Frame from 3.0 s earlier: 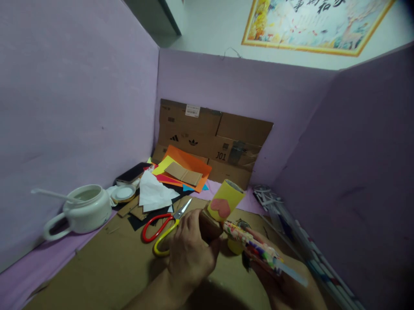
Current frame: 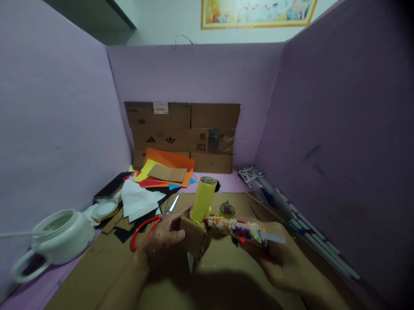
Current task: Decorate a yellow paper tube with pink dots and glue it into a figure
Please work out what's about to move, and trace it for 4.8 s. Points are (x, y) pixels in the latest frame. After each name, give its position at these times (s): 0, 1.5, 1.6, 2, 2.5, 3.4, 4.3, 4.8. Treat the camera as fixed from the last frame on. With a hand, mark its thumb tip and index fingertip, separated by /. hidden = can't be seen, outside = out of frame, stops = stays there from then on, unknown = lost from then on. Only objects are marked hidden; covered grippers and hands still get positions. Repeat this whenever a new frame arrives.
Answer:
cardboard animal head on yellow tube with pink heart: (198, 220) (194, 215) (195, 216) (200, 220) (210, 224) (203, 210) (225, 183) (212, 196)
floral hot glue gun: (239, 231) hidden (233, 197) (236, 201) stops
left hand: (186, 236)/(202, 208) (177, 231)/(190, 203) (181, 234)/(194, 204) (193, 241)/(201, 206) (203, 250)/(206, 210) (199, 234)/(193, 199) (193, 177)/(179, 139) (217, 182)/(215, 173)

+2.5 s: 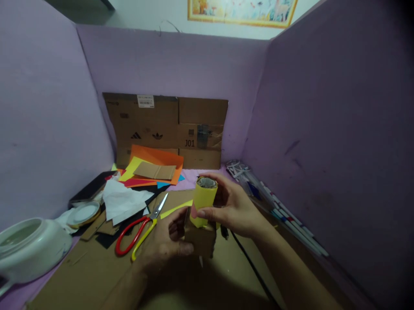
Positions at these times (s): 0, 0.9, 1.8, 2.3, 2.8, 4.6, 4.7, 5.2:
cardboard animal head on yellow tube with pink heart: (201, 221) (193, 208) (215, 179) (202, 193) (205, 199) (216, 210) (216, 211) (213, 216)
left hand: (194, 248)/(196, 207) (190, 232)/(183, 197) (182, 175)/(166, 134) (207, 178)/(204, 170) (211, 193)/(206, 176) (215, 249)/(215, 223) (215, 250)/(217, 225) (216, 251)/(220, 225)
right hand: (195, 217)/(199, 179) (221, 209)/(222, 166) (216, 215)/(208, 200) (200, 245)/(192, 212) (189, 236)/(196, 218) (220, 205)/(212, 186) (218, 204)/(210, 187) (208, 216)/(204, 198)

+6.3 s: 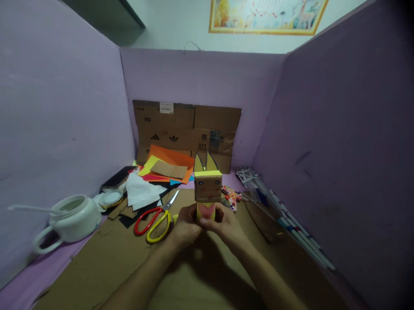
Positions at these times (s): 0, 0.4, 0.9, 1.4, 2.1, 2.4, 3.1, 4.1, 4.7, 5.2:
cardboard animal head on yellow tube with pink heart: (208, 197) (267, 171) (257, 174) (250, 178) (245, 182) (238, 185) (237, 189) (231, 199) (226, 200) (233, 198)
long yellow tube with pink dots: (176, 218) (176, 218) (202, 214) (190, 201) (188, 200) (188, 195) hidden (158, 197) (162, 195) (164, 200)
left hand: (213, 226)/(214, 215) (197, 212)/(194, 198) (201, 226)/(199, 205) (195, 207)/(192, 193) (195, 208)/(192, 196) (193, 205)/(185, 189) unknown
right hand: (199, 221)/(203, 211) (248, 187)/(249, 186) (242, 188)/(243, 187) (237, 193)/(241, 192) (232, 199)/(234, 194) (228, 203)/(232, 198) (229, 207)/(230, 199) (227, 221)/(221, 213) (226, 223)/(219, 212) (244, 224)/(228, 204)

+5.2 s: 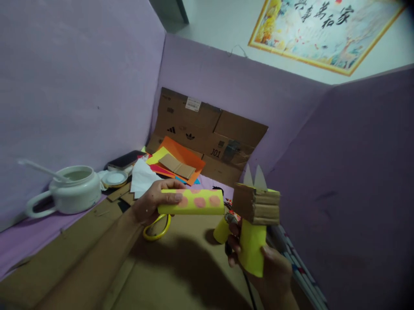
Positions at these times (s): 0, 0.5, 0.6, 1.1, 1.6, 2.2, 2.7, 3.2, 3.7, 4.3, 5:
cardboard animal head on yellow tube with pink heart: (256, 220) (242, 223) (240, 224) (240, 223) (239, 226) (253, 221) (279, 208) (281, 210) (273, 211) (251, 213) (257, 212)
short yellow tube: (223, 230) (223, 230) (223, 230) (223, 230) (223, 230) (223, 230) (223, 230) (223, 230) (206, 212) (204, 211) (212, 215)
left hand: (183, 197)/(184, 191) (183, 200)/(185, 193) (184, 201)/(186, 193) (184, 203)/(186, 195) (184, 203)/(186, 196) (187, 201)/(187, 193) (189, 206)/(186, 197) (228, 235)/(219, 208) (218, 219)/(214, 208) (216, 212)/(210, 204) (218, 216)/(215, 209)
right hand: (266, 254)/(246, 224) (244, 252)/(232, 230) (242, 252)/(230, 231) (239, 252)/(226, 232) (238, 255)/(226, 234) (252, 247)/(240, 225) (275, 228)/(268, 214) (278, 226)/(271, 215) (273, 227)/(262, 213) (252, 229)/(241, 218) (260, 228)/(249, 215)

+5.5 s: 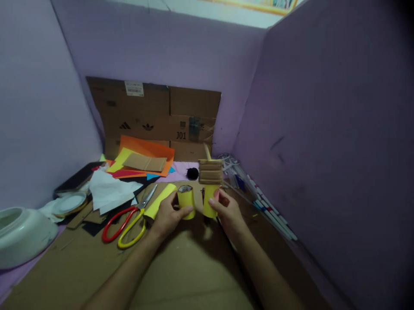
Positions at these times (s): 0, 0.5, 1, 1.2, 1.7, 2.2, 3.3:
cardboard animal head on yellow tube with pink heart: (210, 183) (209, 191) (199, 195) (200, 193) (197, 196) (202, 191) (193, 179)
long yellow tube with pink dots: (160, 201) (160, 201) (146, 191) (145, 191) (151, 196) (144, 194) (147, 192)
short yellow tube: (186, 202) (184, 204) (165, 196) (166, 205) (167, 210) stops
left hand: (193, 207)/(188, 195) (194, 211)/(188, 199) (174, 202)/(170, 191) (172, 210)/(169, 197) (147, 215)/(153, 191) (143, 194)/(138, 182) (150, 196)/(151, 194)
right hand: (209, 200)/(208, 190) (207, 210)/(207, 197) (200, 215)/(197, 198) (198, 211)/(196, 197) (195, 214)/(193, 205) (201, 208)/(195, 198) (191, 194)/(189, 185)

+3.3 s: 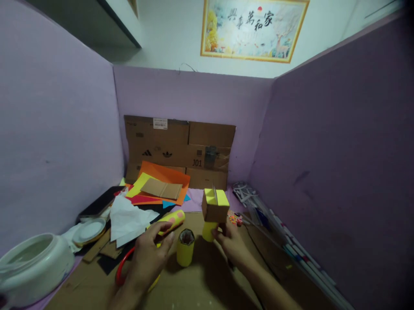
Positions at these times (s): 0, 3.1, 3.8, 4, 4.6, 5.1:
cardboard animal head on yellow tube with pink heart: (214, 213) (214, 181) stops
floral hot glue gun: (234, 220) (234, 220) (238, 208) (240, 205) (258, 217) (244, 223)
long yellow tube with pink dots: (167, 224) (166, 226) (161, 213) (164, 213) (206, 244) (219, 266)
short yellow tube: (186, 248) (186, 248) (186, 248) (186, 248) (176, 233) (187, 228)
left hand: (172, 231)/(172, 227) (156, 231)/(155, 221) (160, 222)/(155, 215) (165, 225)/(162, 216) (206, 259)/(202, 242) (221, 289)/(216, 252)
right hand: (213, 230)/(210, 219) (237, 192)/(238, 190) unknown

